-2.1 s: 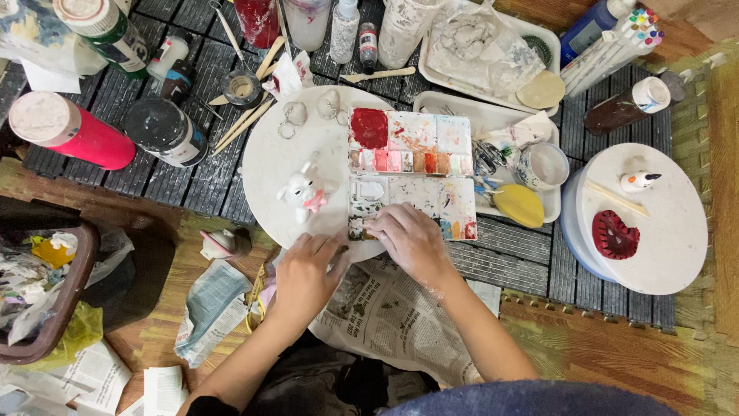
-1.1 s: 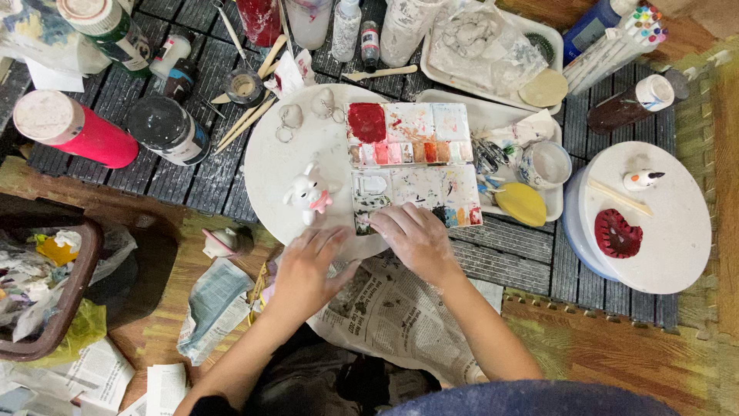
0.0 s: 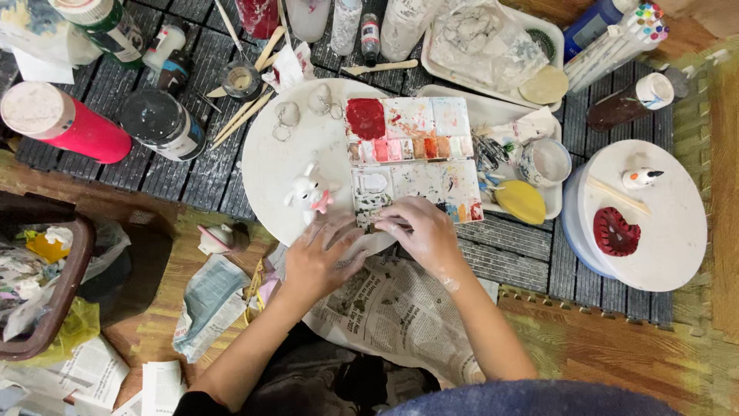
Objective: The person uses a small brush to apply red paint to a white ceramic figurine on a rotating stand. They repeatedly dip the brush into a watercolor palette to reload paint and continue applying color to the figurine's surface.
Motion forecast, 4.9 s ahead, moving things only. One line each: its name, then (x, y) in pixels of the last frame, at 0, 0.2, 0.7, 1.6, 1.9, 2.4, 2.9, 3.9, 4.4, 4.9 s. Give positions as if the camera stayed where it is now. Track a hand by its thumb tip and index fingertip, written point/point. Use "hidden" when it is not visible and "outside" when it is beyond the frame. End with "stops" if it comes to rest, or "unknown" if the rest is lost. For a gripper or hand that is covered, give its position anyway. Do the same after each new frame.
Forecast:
small thin painting tool: (376, 221) (374, 219) (364, 225) (364, 225) (350, 229) (373, 226) (369, 223) (402, 240) stops
left hand: (361, 249)/(357, 232) (361, 249)/(355, 232) (356, 252)/(349, 239) (351, 242)/(349, 235) (353, 245)/(351, 237) (355, 249)/(356, 238) (353, 250)/(353, 244) (333, 240)/(355, 213) (338, 239)/(350, 216) (352, 262)/(348, 254)
right hand: (377, 226)/(386, 216) (378, 224)/(382, 219) (368, 227)/(372, 220) (368, 227)/(372, 220) (353, 237)/(360, 226) (360, 228)/(374, 217) (357, 224)/(367, 221) (388, 235)/(398, 231) stops

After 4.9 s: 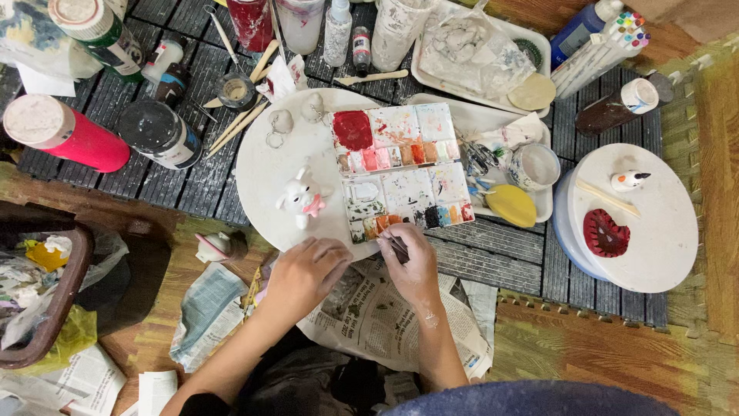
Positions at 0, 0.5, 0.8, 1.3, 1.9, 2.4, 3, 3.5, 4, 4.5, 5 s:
small thin painting tool: (394, 244) (384, 250) (367, 235) (362, 238) (355, 241) (371, 236) (380, 238) (368, 230) stops
left hand: (345, 266)/(342, 258) (339, 258)/(337, 242) (354, 253)/(343, 219) (352, 245)/(346, 220) (348, 249)/(345, 221) (347, 248)/(346, 243) (343, 287)/(335, 279) (354, 246)/(352, 223) stops
right hand: (380, 240)/(388, 233) (373, 253)/(378, 243) (371, 235)/(373, 227) (362, 232)/(358, 224) (365, 239)/(362, 234) (379, 234)/(374, 229) (375, 239)/(376, 231) (373, 236)/(374, 228) (384, 234)/(374, 223) (382, 230)/(376, 228) (382, 231)/(375, 220)

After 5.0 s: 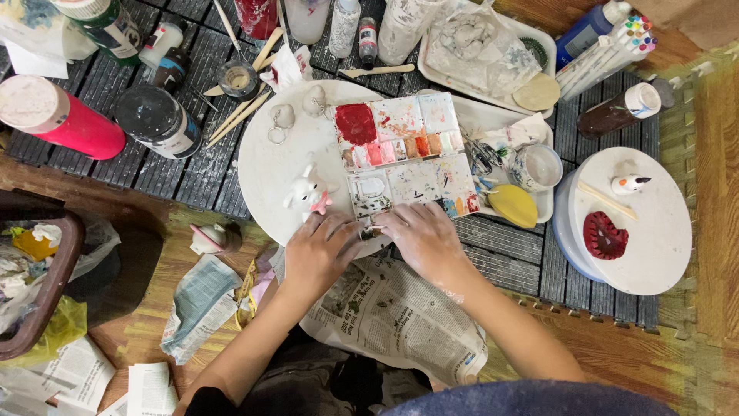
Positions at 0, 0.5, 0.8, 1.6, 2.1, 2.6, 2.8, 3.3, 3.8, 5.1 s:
white folding paint palette: (406, 162) (406, 166) (407, 166) (410, 170) (408, 168) (409, 169) (408, 168) (410, 173) (407, 171) (412, 176)
small thin painting tool: (378, 228) (386, 237) (389, 244) (391, 217) hidden hidden hidden (387, 222) (385, 234) (393, 218)
right hand: (386, 230)/(379, 218) (394, 247)/(389, 240) (404, 255)/(397, 253) (406, 226)/(397, 212) (408, 230)/(395, 213) (402, 226)/(387, 212) (404, 236)/(391, 220) (400, 230)/(397, 221) (410, 247)/(394, 228) (399, 224)/(398, 216)

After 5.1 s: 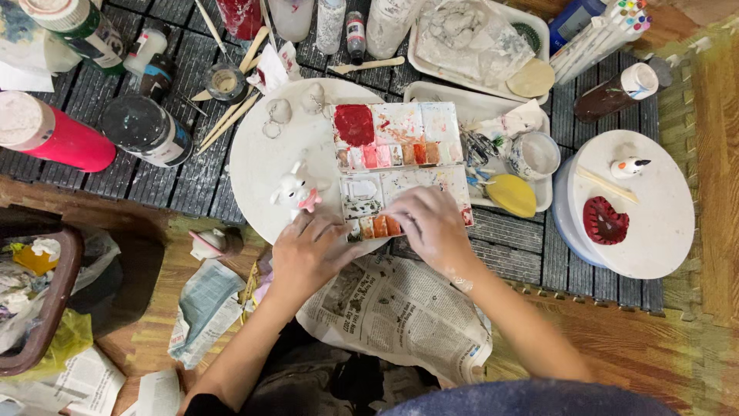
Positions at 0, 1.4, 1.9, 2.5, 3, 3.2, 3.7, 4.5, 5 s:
small thin painting tool: (385, 214) (404, 211) (414, 222) (395, 217) (396, 217) (390, 219) (390, 223) stops
left hand: (359, 248)/(345, 229) (344, 287)/(339, 279) (335, 294)/(340, 282) (366, 247)/(349, 207) (364, 247)/(349, 212) (361, 247)/(349, 213) (362, 248)/(347, 216) (357, 249)/(345, 217) (355, 250)/(343, 217)
right hand: (392, 220)/(390, 212) (402, 215)/(406, 207) (419, 228)/(421, 220) (410, 226)/(408, 217) (414, 226)/(408, 219) (408, 226)/(404, 219) (408, 230)/(400, 218) (404, 233)/(394, 222) (414, 236)/(404, 228)

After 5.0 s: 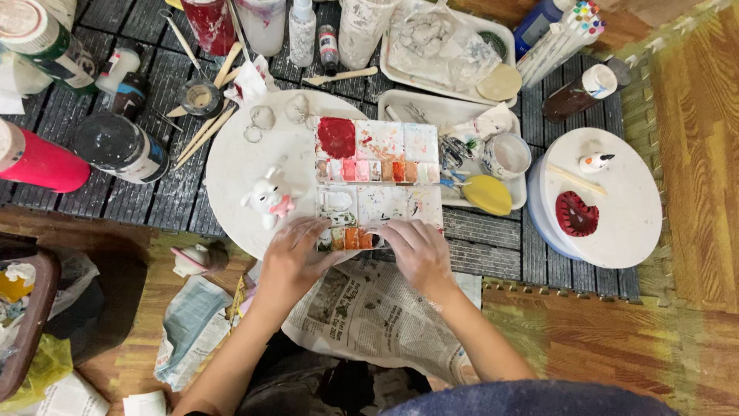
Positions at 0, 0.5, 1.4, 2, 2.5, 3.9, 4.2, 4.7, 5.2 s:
white folding paint palette: (379, 185) (376, 194) (342, 249) (332, 250) (338, 246) (337, 242) stops
small thin painting tool: (371, 230) (422, 216) (405, 213) (370, 205) (372, 204) (365, 193) (352, 185) (361, 173) (352, 182)
left hand: (340, 254)/(325, 221) (335, 262)/(319, 227) (301, 242)/(277, 195) (310, 250)/(284, 189) (313, 251)/(286, 190) (318, 256)/(287, 194) stops
right hand: (397, 237)/(386, 230) (428, 225)/(427, 215) (406, 221)/(408, 206) (360, 209)/(367, 202) (362, 204)/(375, 202) (353, 191)/(376, 194) (346, 182)/(370, 187) (350, 169)/(376, 181) (338, 188)/(345, 177)

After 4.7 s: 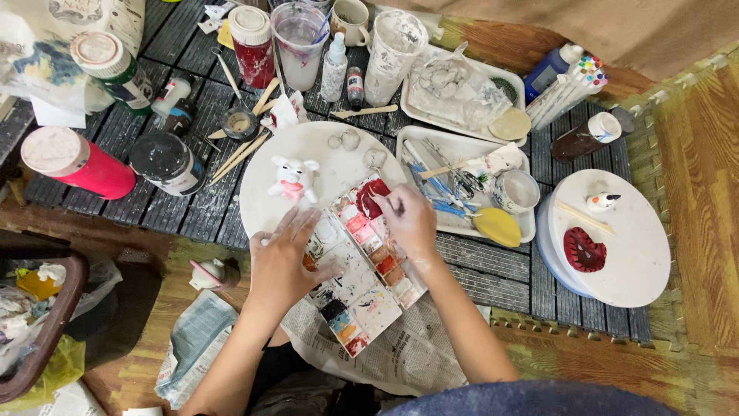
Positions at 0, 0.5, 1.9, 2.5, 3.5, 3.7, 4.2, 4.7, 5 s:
right hand: (375, 197)/(398, 209) (364, 213)/(370, 205) (368, 208)/(376, 204) (378, 201)/(381, 194) (365, 207)/(377, 194) (372, 196)/(381, 194) (378, 204)/(383, 194) (383, 185)/(387, 183) (368, 202)/(374, 191)

